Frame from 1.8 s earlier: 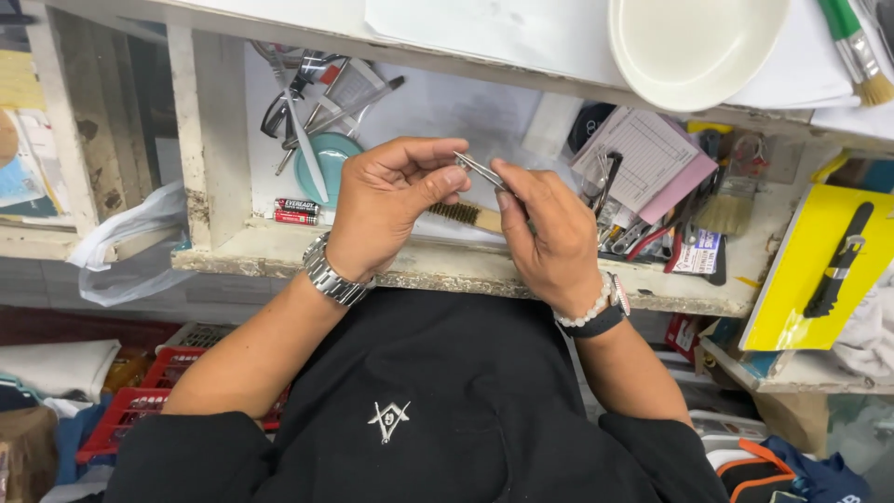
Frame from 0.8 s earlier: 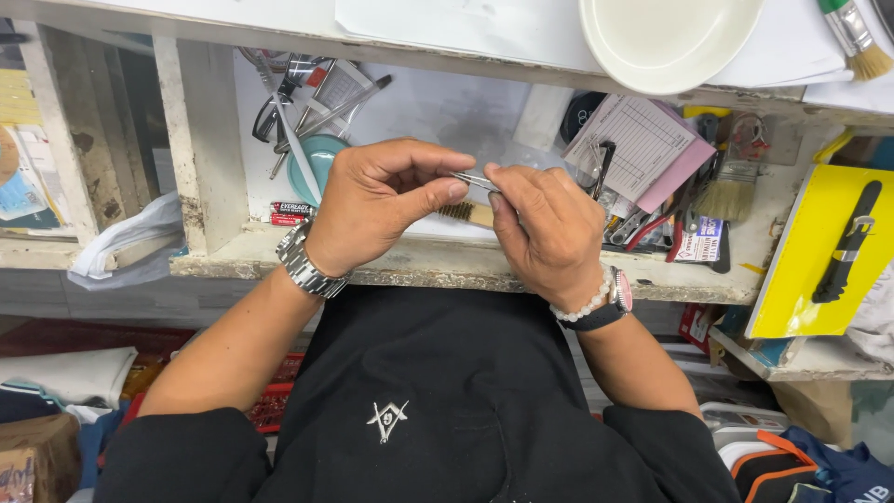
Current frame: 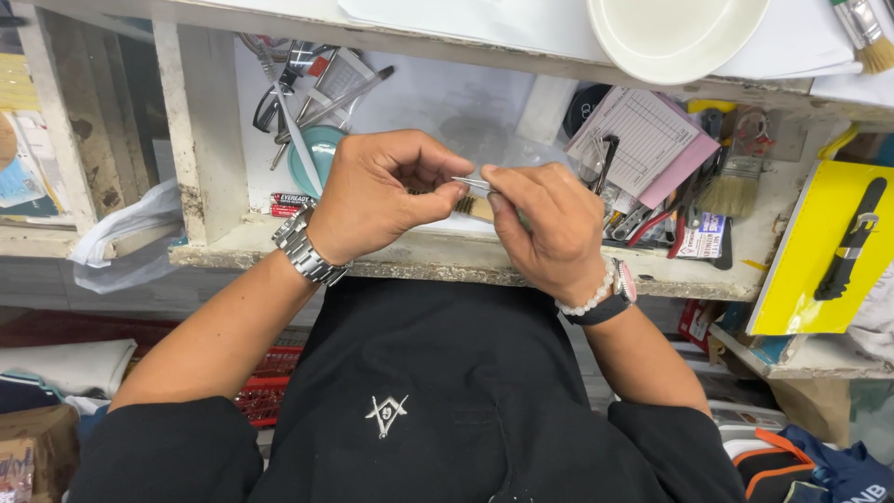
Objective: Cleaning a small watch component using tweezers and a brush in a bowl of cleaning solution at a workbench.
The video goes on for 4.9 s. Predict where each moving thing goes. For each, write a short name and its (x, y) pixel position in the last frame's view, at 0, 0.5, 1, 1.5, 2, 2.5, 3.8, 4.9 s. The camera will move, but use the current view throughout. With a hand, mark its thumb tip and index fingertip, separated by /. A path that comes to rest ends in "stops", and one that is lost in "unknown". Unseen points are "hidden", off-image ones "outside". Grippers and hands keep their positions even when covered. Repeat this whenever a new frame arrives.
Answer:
metal tweezers: (487, 186) (480, 191) (487, 184) (516, 162) (488, 167) (684, 125) (507, 140) (496, 141)
small round watch component: hidden hidden hidden (427, 136) (427, 135) hidden (457, 131) (460, 134)
left hand: (464, 192)/(470, 164) (468, 199)/(473, 177) (462, 195)/(467, 177) (432, 144)/(426, 126) (426, 136)/(419, 131) (422, 132)/(413, 119) (461, 146)/(458, 110) (471, 149)/(466, 119)
right hand: (492, 191)/(486, 172) (488, 194)/(481, 178) (491, 187)/(486, 173) (503, 167)/(506, 150) (499, 166)/(498, 162) (637, 112)/(648, 100) (521, 145)/(517, 122) (516, 147)/(504, 128)

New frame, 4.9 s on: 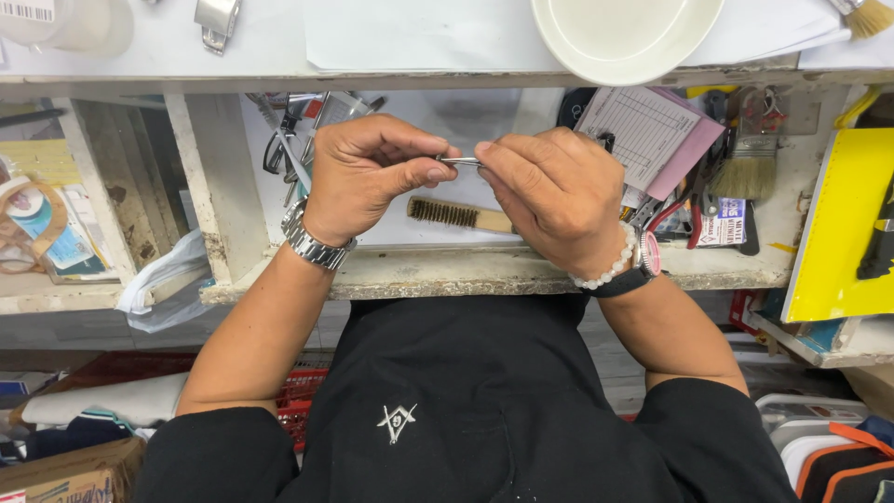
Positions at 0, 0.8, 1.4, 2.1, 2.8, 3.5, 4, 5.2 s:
metal tweezers: (472, 161) (474, 164) (472, 165) (488, 190) (517, 168) (499, 160) (527, 136) (442, 150)
small round watch component: (440, 158) (429, 160) (432, 163) (449, 161) (465, 159) hidden hidden hidden
left hand: (452, 171)/(444, 142) (437, 171)/(436, 148) (440, 172)/(439, 152) (452, 167)/(451, 152) (452, 163)/(451, 154) (463, 165)/(460, 151) (397, 150)/(402, 135) outside
right hand: (493, 164)/(477, 148) (495, 165)/(481, 150) (496, 163)/(483, 152) (461, 182)/(464, 162) (490, 157)/(489, 151) (455, 184)/(464, 142) (504, 136)/(508, 125) (447, 164)/(457, 147)

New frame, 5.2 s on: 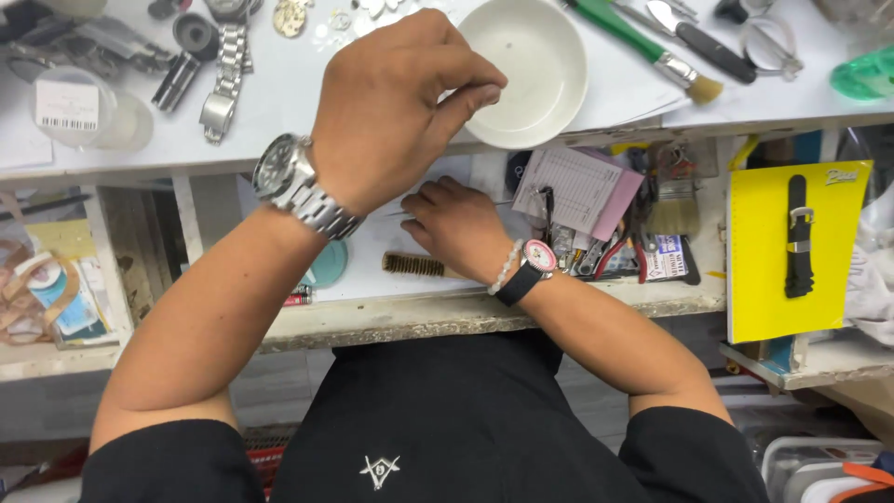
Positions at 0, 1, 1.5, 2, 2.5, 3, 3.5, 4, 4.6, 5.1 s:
metal tweezers: (402, 214) (442, 238) (470, 255) (453, 250) (372, 122) (393, 103) (404, 112) (401, 110) (394, 74) (406, 77)
small round watch component: hidden (493, 69) (493, 69) (493, 69) (493, 69) (493, 69) (478, 53) (485, 66) (493, 80) (500, 80)
green-handled paintbrush: (624, 31) (624, 31) (624, 31) (624, 31) (611, 25) (630, 42) (585, 17) (594, 24) (636, 2) outside
left hand: (491, 86)/(491, 83) (481, 351)/(495, 330) (428, 234)/(459, 219) (408, 238)/(423, 228) (428, 110)/(424, 72) (437, 90)/(439, 53) (426, 80)/(443, 59) (438, 82)/(443, 63) (446, 73)/(441, 49) (452, 71)/(449, 54)
right hand: (407, 225)/(415, 210) (441, 214)/(429, 187) (448, 263)/(469, 243) (484, 280)/(479, 225) (655, 56)/(646, 18) (570, 70)/(575, 43) (540, 40)/(543, 13) (545, 47)/(544, 21) (566, 37)/(572, 26) (575, 2)/(573, 4)

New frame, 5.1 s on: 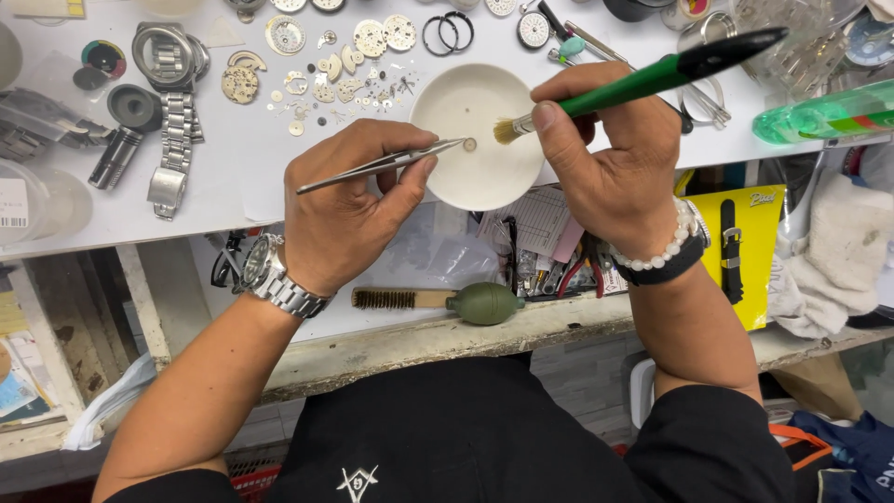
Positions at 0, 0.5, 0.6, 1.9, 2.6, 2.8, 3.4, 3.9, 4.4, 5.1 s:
metal tweezers: (381, 165) (396, 173) (396, 174) (396, 179) (394, 178) (393, 178) (390, 192) (387, 185) stops
green-handled paintbrush: (615, 92) (530, 95) (520, 93) (540, 92) (549, 90) (542, 90) (658, 85) (619, 105) (524, 99) (522, 100)
left hand: (428, 156)/(424, 143) (434, 161)/(432, 150) (433, 158)/(430, 152) (427, 162)/(426, 160) (425, 161)/(423, 157) (425, 161)/(424, 156) (430, 171)/(423, 161) (426, 167)/(420, 158) stops
right hand: (545, 102)/(542, 97) (476, 112)/(478, 113) (477, 116)/(484, 119) (491, 114)/(498, 121) (492, 100)/(494, 106) (491, 104)/(496, 109) (572, 85)/(564, 87) (541, 113)/(543, 105) (471, 121)/(476, 123) (475, 129)/(480, 139)

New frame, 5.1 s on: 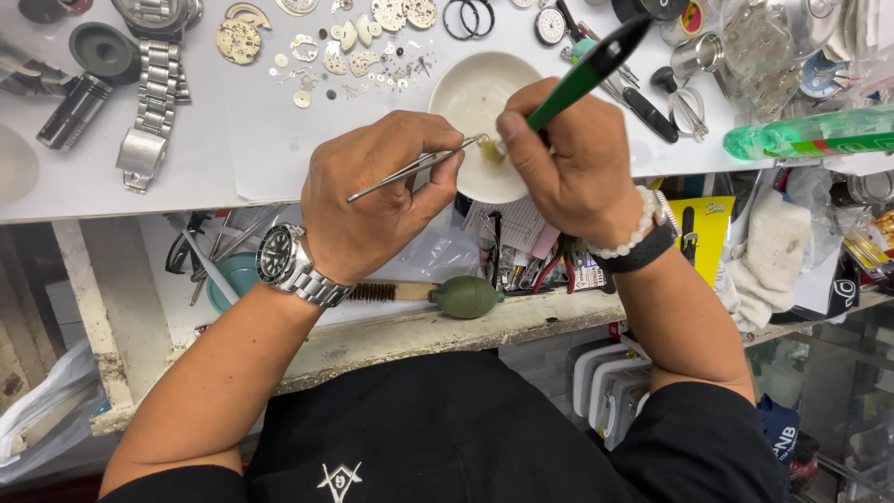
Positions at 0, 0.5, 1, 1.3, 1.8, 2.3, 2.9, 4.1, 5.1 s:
green-handled paintbrush: (562, 95) (588, 89) (558, 100) (576, 93) (724, 99) (659, 104) (563, 82) (554, 97) (607, 103)
right hand: (507, 120)/(505, 131) (519, 105)/(514, 109) (507, 115)/(509, 120) (524, 106)/(522, 112) (638, 91)/(621, 93) (579, 107)/(564, 102) (507, 105)/(507, 111) (499, 122)/(499, 127) (530, 111)/(526, 112)

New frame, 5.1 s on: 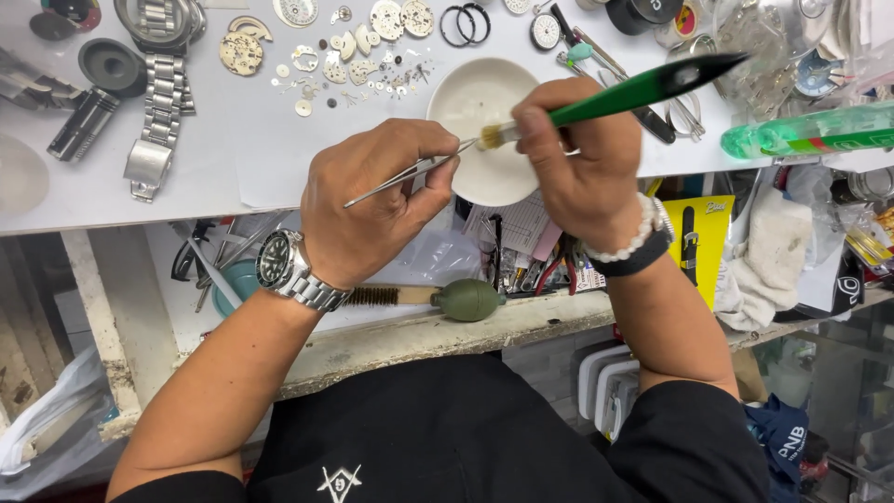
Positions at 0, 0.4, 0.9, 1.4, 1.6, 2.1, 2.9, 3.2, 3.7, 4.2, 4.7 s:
metal tweezers: (411, 172) (408, 174) (410, 174) (415, 171) (408, 178) (446, 215) (456, 229) (457, 227) (388, 88) (355, 85) (122, 59)
small round watch component: hidden hidden hidden (495, 146) (508, 138) hidden hidden (529, 153) (509, 145) (488, 136) (301, 128)
green-handled paintbrush: (601, 103) (572, 89) (585, 95) (639, 80) (671, 92) (602, 94) (597, 104) (602, 91) (617, 167) (670, 154) (642, 144)
left hand: (447, 159)/(447, 152) (447, 156)/(445, 152) (447, 156)/(446, 152) (454, 161)/(455, 144) (455, 175)/(455, 147) (473, 187)/(486, 177) (476, 199)/(487, 197) (475, 201)/(487, 200) (441, 104)/(421, 93) (422, 97)/(395, 83) (210, 82)/(167, 52)
right hand: (525, 113)/(521, 114) (505, 118)/(503, 123) (520, 110)/(517, 117) (571, 87)/(559, 90) (602, 94)/(592, 92) (557, 101)/(544, 113) (543, 116)/(537, 125) (548, 108)/(540, 125) (556, 152)/(551, 144) (606, 132)/(595, 132) (579, 132)/(569, 129)

